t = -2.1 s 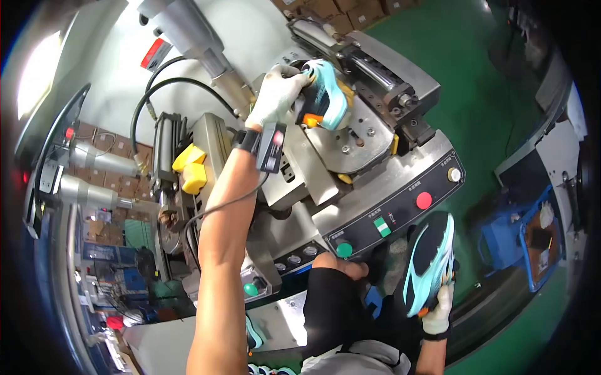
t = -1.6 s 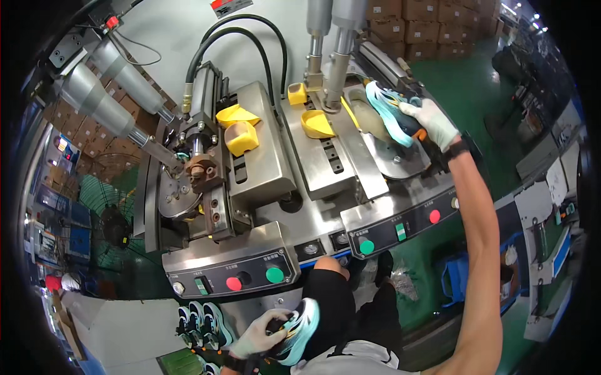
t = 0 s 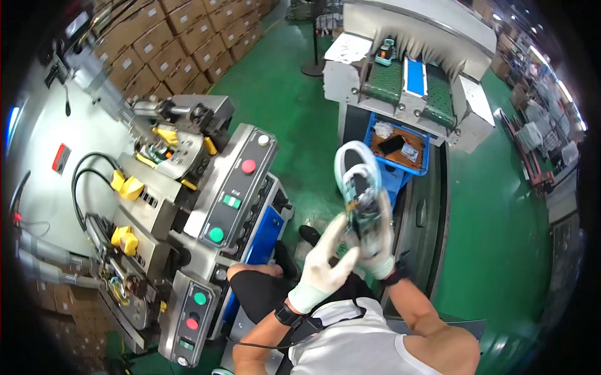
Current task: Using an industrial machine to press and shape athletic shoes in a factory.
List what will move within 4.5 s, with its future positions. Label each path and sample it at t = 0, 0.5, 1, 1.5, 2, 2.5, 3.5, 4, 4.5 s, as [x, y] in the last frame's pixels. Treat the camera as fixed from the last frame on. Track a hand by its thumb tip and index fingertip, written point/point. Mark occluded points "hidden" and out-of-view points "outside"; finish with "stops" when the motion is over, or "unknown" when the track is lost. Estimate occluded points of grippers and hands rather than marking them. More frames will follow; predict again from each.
black and turquoise sneaker: [362, 197] [450, 109] hidden hidden hidden hidden hidden hidden hidden
black and turquoise sneaker: hidden hidden outside outside [276, 367] [232, 314] [151, 289] [129, 261] [106, 285]
black and turquoise sneaker: [120, 286] [120, 286] [120, 286] [120, 286] [120, 286] [120, 286] [183, 369] [245, 366] [243, 370]
left hand: [347, 252]/[330, 218] [262, 311]/[258, 300] outside outside [286, 370]/[275, 373] [119, 309]/[111, 301] outside/[179, 374] [262, 364]/[245, 367] [260, 367]/[246, 369]
right hand: [348, 231]/[377, 193] [436, 107]/[436, 113] [344, 204]/[345, 203] [258, 278]/[246, 272] [268, 367]/[240, 369] [241, 315]/[231, 303] [160, 292]/[156, 277] [127, 267]/[127, 264] [133, 313]/[126, 302]

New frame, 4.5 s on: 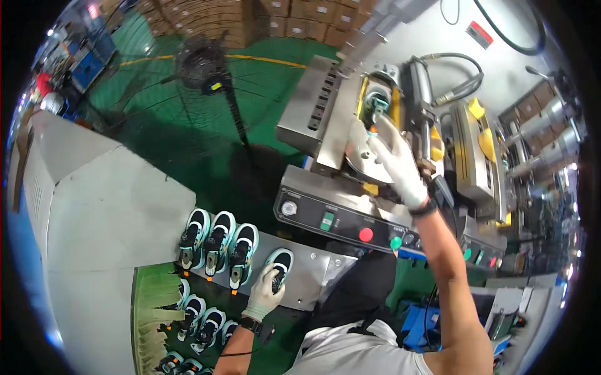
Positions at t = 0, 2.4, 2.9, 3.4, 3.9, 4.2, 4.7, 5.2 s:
black and turquoise sneaker: [513, 169] [513, 169] [513, 169] [513, 169] [513, 169] [513, 169] [482, 181] [525, 248]
black and turquoise sneaker: [276, 270] hidden hidden hidden [514, 326] stops
black and turquoise sneaker: hidden outside [271, 358] [365, 307] [450, 314] [452, 313] [447, 303] [494, 265]
left hand: [282, 286]/[276, 272] outside [269, 361]/[263, 358] [342, 310]/[347, 305] [484, 231]/[489, 211] [484, 183]/[482, 169] [474, 158]/[474, 155] [484, 223]/[496, 220]
right hand: [371, 143]/[374, 128] [420, 258]/[425, 244] [416, 272]/[419, 255] [352, 318]/[358, 295] [435, 322]/[432, 309] [441, 327]/[433, 315] [443, 320]/[431, 310] [482, 278]/[486, 269]

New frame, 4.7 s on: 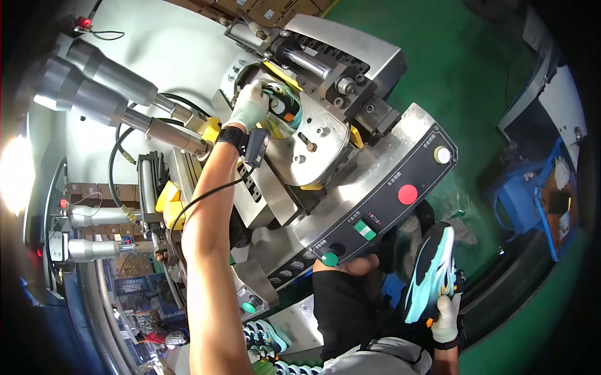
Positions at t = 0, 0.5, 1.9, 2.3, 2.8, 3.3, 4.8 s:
black and turquoise sneaker: [282, 103] [250, 272] [315, 329] [495, 333] hidden hidden hidden
black and turquoise sneaker: [432, 274] [381, 227] [229, 106] stops
black and turquoise sneaker: outside outside outside outside outside outside [317, 310]
left hand: [264, 92]/[265, 84] [230, 262]/[226, 244] [304, 325]/[301, 315] outside [302, 351]/[304, 342] outside [194, 255]/[188, 244]
right hand: [441, 302]/[444, 271] [418, 233]/[421, 197] [340, 323]/[336, 287] [470, 353]/[503, 343] unknown

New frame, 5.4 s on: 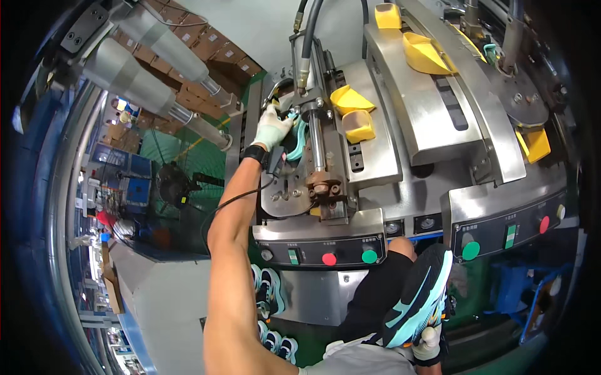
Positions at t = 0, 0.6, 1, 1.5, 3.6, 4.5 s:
black and turquoise sneaker: [294, 134] [271, 301] [304, 297] [307, 293] hidden hidden
black and turquoise sneaker: [420, 296] [366, 239] [310, 119] [278, 117] stops
left hand: [290, 117]/[277, 109] [273, 304]/[262, 291] [313, 309]/[295, 294] [310, 305]/[297, 293] [285, 345]/[285, 341] outside
right hand: [427, 333]/[424, 296] [392, 265]/[394, 238] [303, 111]/[306, 109] [281, 135]/[285, 119] [512, 266]/[519, 256] [445, 238]/[443, 217]

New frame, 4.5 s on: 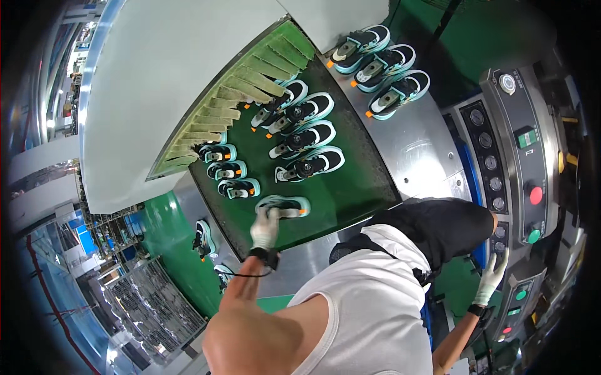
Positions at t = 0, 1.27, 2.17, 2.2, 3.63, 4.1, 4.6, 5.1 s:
black and turquoise sneaker: hidden hidden [563, 273] [563, 281] [477, 265] [456, 347] outside hidden
black and turquoise sneaker: [283, 206] [460, 339] [472, 328] [472, 330] hidden hidden hidden hidden
left hand: [274, 209]/[269, 206] [542, 296]/[552, 297] unknown
right hand: [494, 256]/[506, 247] [439, 333]/[448, 309] [449, 333]/[454, 310] [450, 333]/[455, 311] [491, 250]/[513, 261] [435, 318]/[447, 335] outside [390, 362]/[387, 366]

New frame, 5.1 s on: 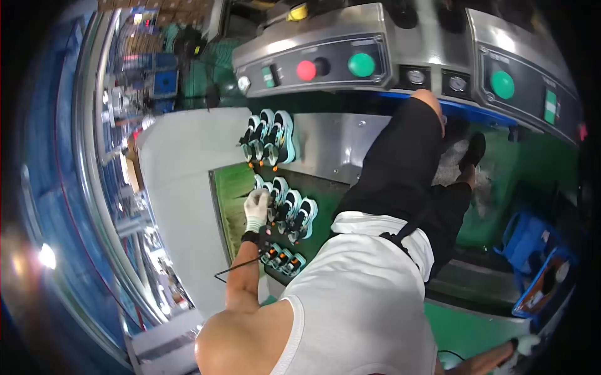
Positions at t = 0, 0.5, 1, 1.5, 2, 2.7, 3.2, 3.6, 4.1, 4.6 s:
black and turquoise sneaker: outside outside outside outside outside [270, 142] [296, 153] [291, 156] [295, 153] [514, 267]
black and turquoise sneaker: [302, 220] [308, 215] [289, 181] [416, 151] [432, 164] outside outside outside stops
left hand: [268, 193]/[268, 190] [318, 223]/[308, 216] [286, 185]/[296, 138] outside outside [290, 154]/[280, 142] [322, 174]/[308, 156] [319, 164]/[307, 149] [313, 160]/[308, 148] [472, 249]/[500, 215]
right hand: [536, 315]/[537, 321] [486, 191]/[493, 178] [327, 158]/[319, 152] [417, 191]/[428, 150] [429, 212]/[443, 178] outside outside outside [382, 133]/[385, 86] [462, 230]/[505, 256]

